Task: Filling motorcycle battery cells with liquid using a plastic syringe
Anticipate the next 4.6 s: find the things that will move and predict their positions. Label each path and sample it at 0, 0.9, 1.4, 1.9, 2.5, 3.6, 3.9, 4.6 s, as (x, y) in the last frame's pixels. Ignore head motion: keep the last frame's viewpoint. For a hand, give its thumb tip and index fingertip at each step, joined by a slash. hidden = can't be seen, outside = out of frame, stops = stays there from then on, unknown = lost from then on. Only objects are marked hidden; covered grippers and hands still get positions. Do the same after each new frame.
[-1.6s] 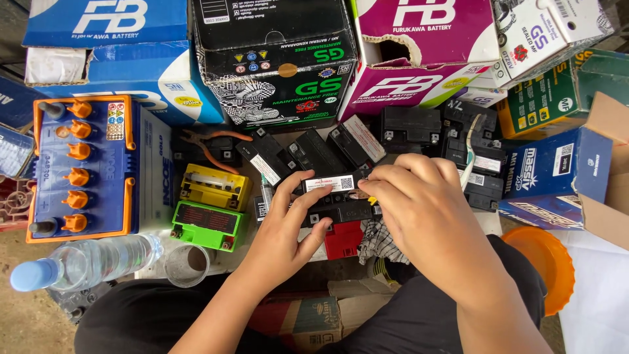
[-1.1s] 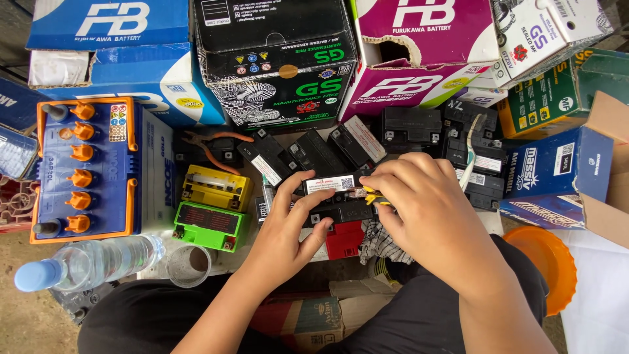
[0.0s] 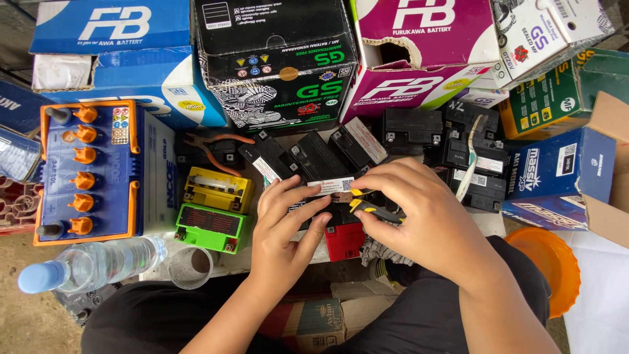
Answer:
yellow-handled pliers: (368, 202) (412, 130) (391, 132) (375, 144) (366, 143) (365, 145) (371, 145) (371, 145)
clear plastic syringe: hidden hidden hidden hidden hidden (273, 193) (266, 193) (294, 207)
left hand: (330, 218)/(328, 201) (288, 201)/(291, 188) (303, 210)/(306, 207) (304, 214)/(302, 211) (303, 220)/(303, 210) (279, 210)/(264, 176) (262, 194)/(247, 175) (278, 216)/(276, 211)
right hand: (365, 216)/(358, 187) (399, 145)/(413, 111) (378, 144)/(389, 122) (367, 155)/(379, 138) (359, 155)/(374, 142) (374, 138)/(384, 126) (381, 157)/(378, 134) (286, 271)/(274, 265)

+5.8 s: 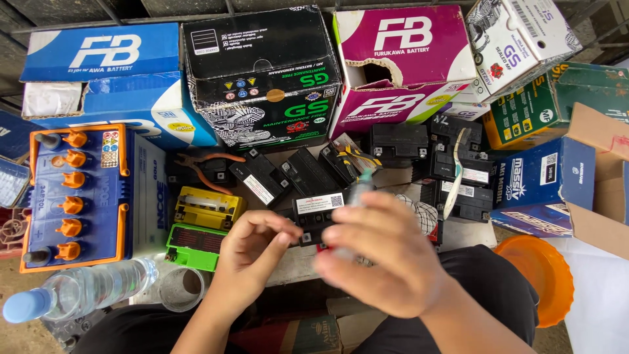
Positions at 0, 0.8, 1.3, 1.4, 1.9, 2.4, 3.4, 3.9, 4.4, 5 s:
clear plastic syringe: (354, 211) (429, 179) (397, 178) (395, 180) (379, 176) (371, 173) (369, 177) (356, 181) (358, 176) (361, 174)
left hand: (288, 241)/(284, 223) (318, 239)/(304, 202) stops
right hand: (322, 265)/(322, 256) (465, 176)/(449, 136) (421, 175)/(403, 136) (417, 177)/(399, 138) (402, 170)/(387, 142) (395, 160)/(368, 139) (387, 169)/(363, 143) (368, 176)/(342, 154) (378, 168)/(349, 157) (376, 162)/(352, 158)

